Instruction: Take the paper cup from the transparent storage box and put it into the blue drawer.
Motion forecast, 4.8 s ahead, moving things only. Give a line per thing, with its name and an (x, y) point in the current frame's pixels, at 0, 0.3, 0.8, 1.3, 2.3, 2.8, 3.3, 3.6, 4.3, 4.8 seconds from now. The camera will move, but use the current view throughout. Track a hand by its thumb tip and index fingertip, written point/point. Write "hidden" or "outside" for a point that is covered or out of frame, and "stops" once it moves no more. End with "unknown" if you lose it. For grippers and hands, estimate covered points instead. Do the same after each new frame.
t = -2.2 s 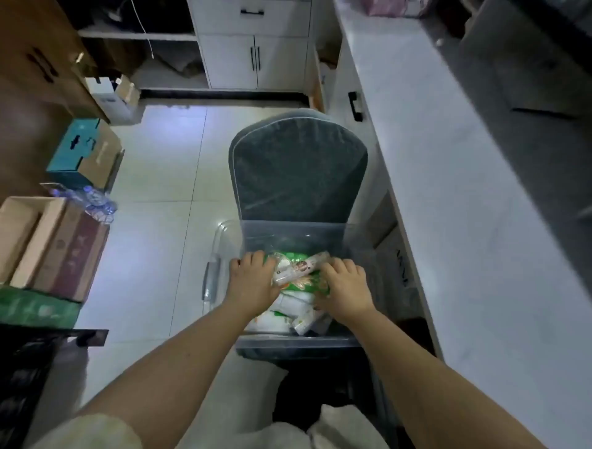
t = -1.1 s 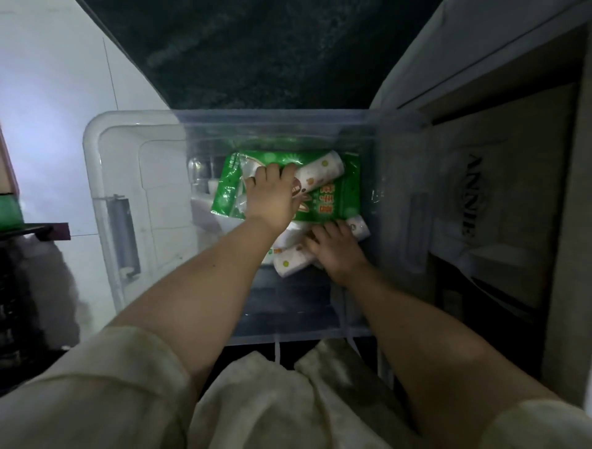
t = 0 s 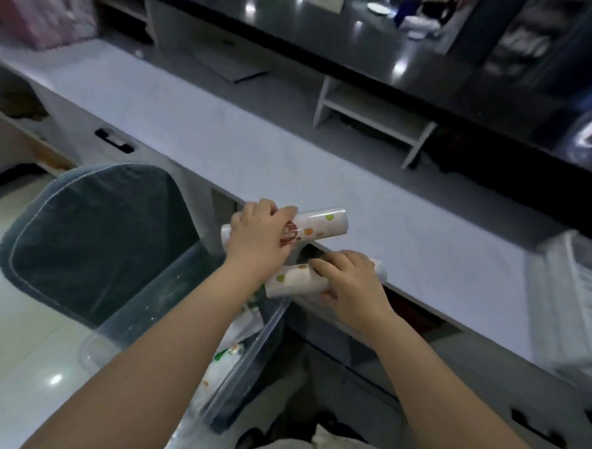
white roll with colorful printed label: (289, 229) (473, 235) outside outside outside outside outside outside outside outside
white roll with colorful printed label: (319, 278) (507, 311) outside outside outside outside outside outside outside hidden
left hand: (292, 244)/(292, 210) (467, 257)/(483, 216) outside outside outside outside outside outside outside outside
right hand: (317, 292)/(314, 265) (474, 317)/(480, 282) outside outside outside outside outside outside outside outside

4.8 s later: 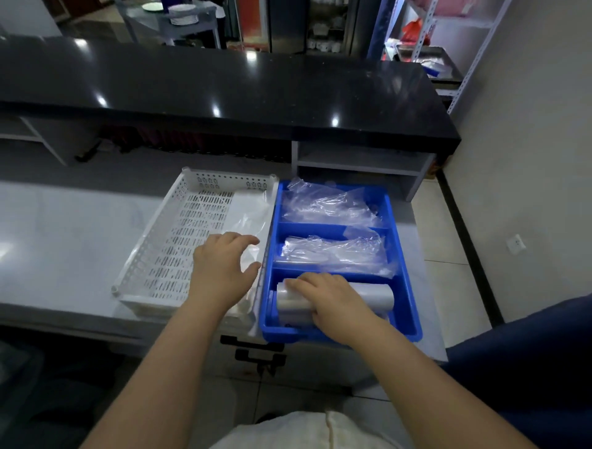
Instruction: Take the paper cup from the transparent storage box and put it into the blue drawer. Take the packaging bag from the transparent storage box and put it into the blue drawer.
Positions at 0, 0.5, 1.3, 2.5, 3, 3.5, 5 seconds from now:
green pack of disposable gloves: hidden hidden outside outside outside outside (9, 267)
left hand: (257, 263)/(256, 241) (222, 272)/(218, 253) outside outside outside outside outside/(4, 239)
right hand: (313, 308)/(287, 276) (266, 265)/(257, 241) outside outside outside outside (51, 348)/(50, 315)

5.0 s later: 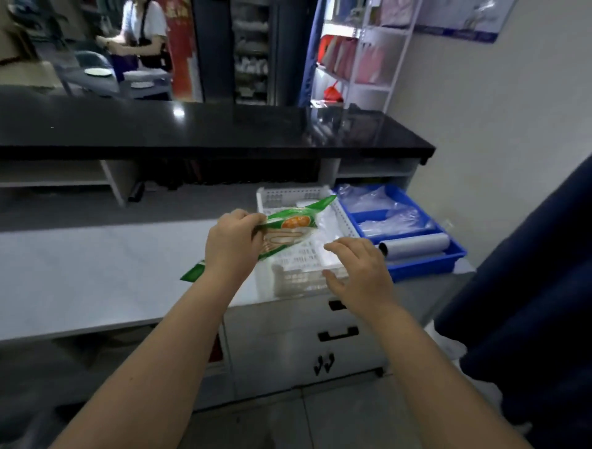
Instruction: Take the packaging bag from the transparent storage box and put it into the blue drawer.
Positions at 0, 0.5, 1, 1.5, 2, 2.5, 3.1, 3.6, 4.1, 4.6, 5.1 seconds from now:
green pack of disposable gloves: (268, 235) (338, 190) (352, 167) (353, 169) (349, 173) (344, 172) (368, 165) (371, 196) (372, 195) (367, 192) (364, 193)
bunch of crumpled clear plastic gloves: (366, 198) (366, 198) (366, 198) (366, 198) (367, 205) (366, 212) (394, 189) (411, 194) (407, 194) (401, 196) (383, 198)
left hand: (257, 228)/(261, 217) (336, 180)/(336, 172) (352, 158)/(351, 152) (355, 159)/(353, 153) (351, 162)/(348, 156) (347, 162)/(343, 156) (372, 152)/(370, 145) (375, 186)/(373, 182) (376, 184)/(373, 181) (367, 189)/(367, 182) (374, 198)/(369, 192)
right hand: (327, 272)/(329, 247) (381, 229)/(383, 210) (389, 200)/(386, 187) (375, 209)/(364, 195) (374, 216)/(362, 201) (367, 219)/(356, 213) (406, 205)/(398, 193) (422, 204)/(416, 198) (415, 201)/(408, 197) (409, 201)/(402, 198) (380, 205)/(372, 201)

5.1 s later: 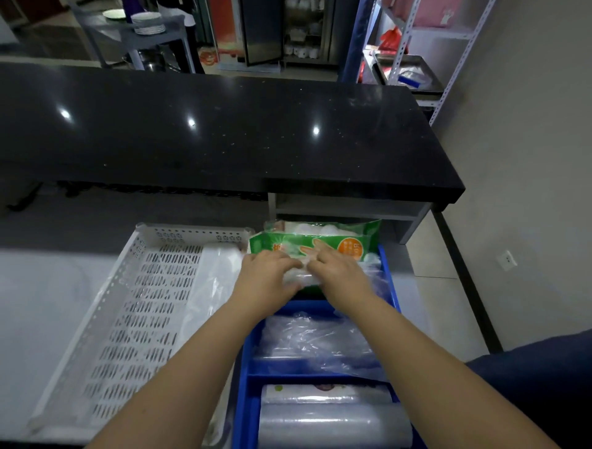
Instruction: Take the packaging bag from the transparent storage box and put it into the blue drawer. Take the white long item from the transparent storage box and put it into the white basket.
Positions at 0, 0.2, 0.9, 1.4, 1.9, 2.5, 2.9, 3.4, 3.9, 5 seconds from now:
bunch of crumpled clear plastic gloves: (324, 278) (318, 283) (320, 287) (308, 288) stops
left hand: (302, 278)/(303, 261) (296, 287)/(303, 278) (317, 300)/(311, 300) (265, 272)/(267, 255) outside outside outside outside outside outside
right hand: (325, 283)/(312, 272) (322, 294)/(313, 269) (328, 297)/(330, 301) (297, 281)/(288, 261) (54, 446)/(26, 429) outside outside outside outside outside

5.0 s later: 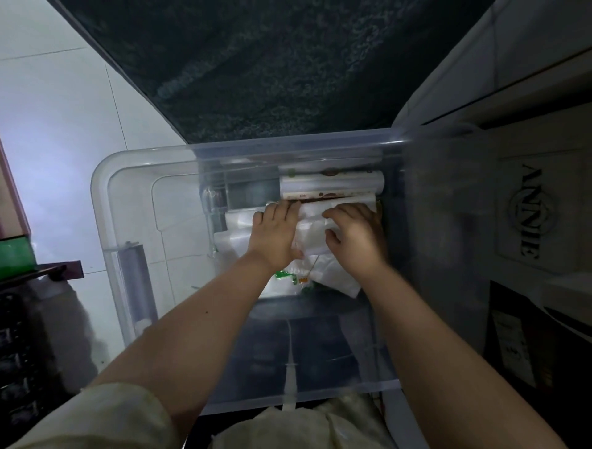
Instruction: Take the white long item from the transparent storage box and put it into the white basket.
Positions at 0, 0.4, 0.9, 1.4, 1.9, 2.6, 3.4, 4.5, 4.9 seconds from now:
long bundle of white plastic bags: (305, 222) (306, 233) (311, 254) (322, 324) hidden hidden outside outside outside
left hand: (305, 255)/(295, 202) (304, 254)/(296, 214) (298, 266)/(304, 239) (296, 336)/(321, 287) unknown
right hand: (332, 234)/(327, 217) (339, 247)/(333, 230) (355, 278)/(348, 261) outside/(478, 439) unknown

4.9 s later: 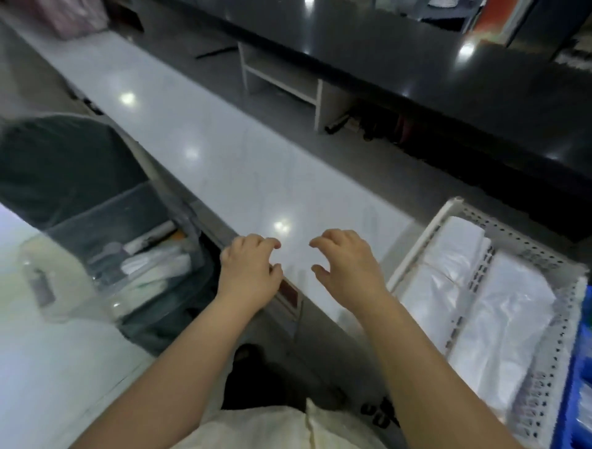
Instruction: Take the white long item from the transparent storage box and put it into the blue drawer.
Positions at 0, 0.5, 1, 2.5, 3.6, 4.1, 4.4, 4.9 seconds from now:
small bundle of white plastic bags: (153, 256) (153, 256) (153, 256) (149, 257) (64, 208) (124, 230) (189, 264) (433, 390)
small bundle of white plastic bags: (159, 271) (159, 271) (159, 271) (151, 268) (43, 223) (101, 238) (180, 273) (397, 392)
left hand: (278, 260)/(279, 240) (77, 249)/(73, 233) (70, 249)/(68, 237) (149, 270)/(150, 268) (47, 230)/(47, 225) (100, 240)/(105, 229) (175, 268)/(187, 248) (371, 343)/(388, 335)
right hand: (315, 264)/(313, 242) (127, 242)/(118, 222) (109, 233)/(104, 221) (154, 254)/(153, 252) (76, 203)/(73, 201) (123, 235)/(127, 224) (190, 268)/(195, 257) outside

